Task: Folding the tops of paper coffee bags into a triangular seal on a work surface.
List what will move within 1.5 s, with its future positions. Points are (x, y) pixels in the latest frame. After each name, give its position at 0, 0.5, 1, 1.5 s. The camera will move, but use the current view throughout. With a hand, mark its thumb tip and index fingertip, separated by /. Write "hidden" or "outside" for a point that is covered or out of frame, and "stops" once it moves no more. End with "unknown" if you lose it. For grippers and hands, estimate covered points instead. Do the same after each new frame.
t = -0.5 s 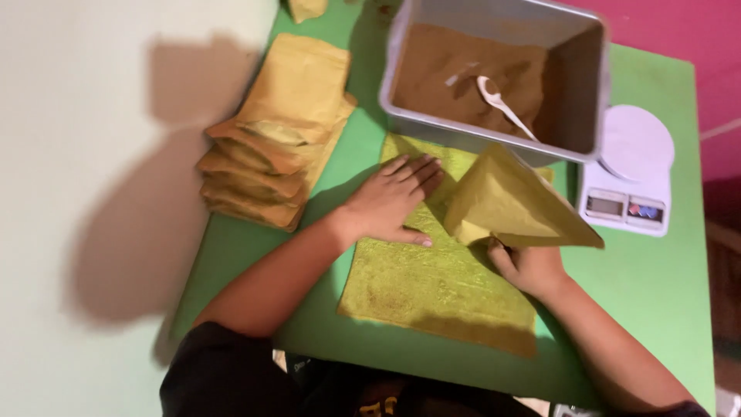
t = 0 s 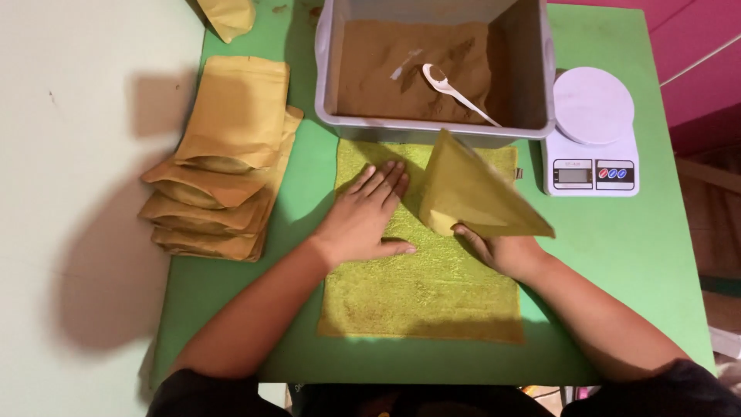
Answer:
left hand: (413, 254)/(407, 178) (414, 254)/(411, 192) stops
right hand: (456, 231)/(467, 222) (467, 242)/(476, 211) (457, 237)/(468, 226) (470, 236)/(482, 230)

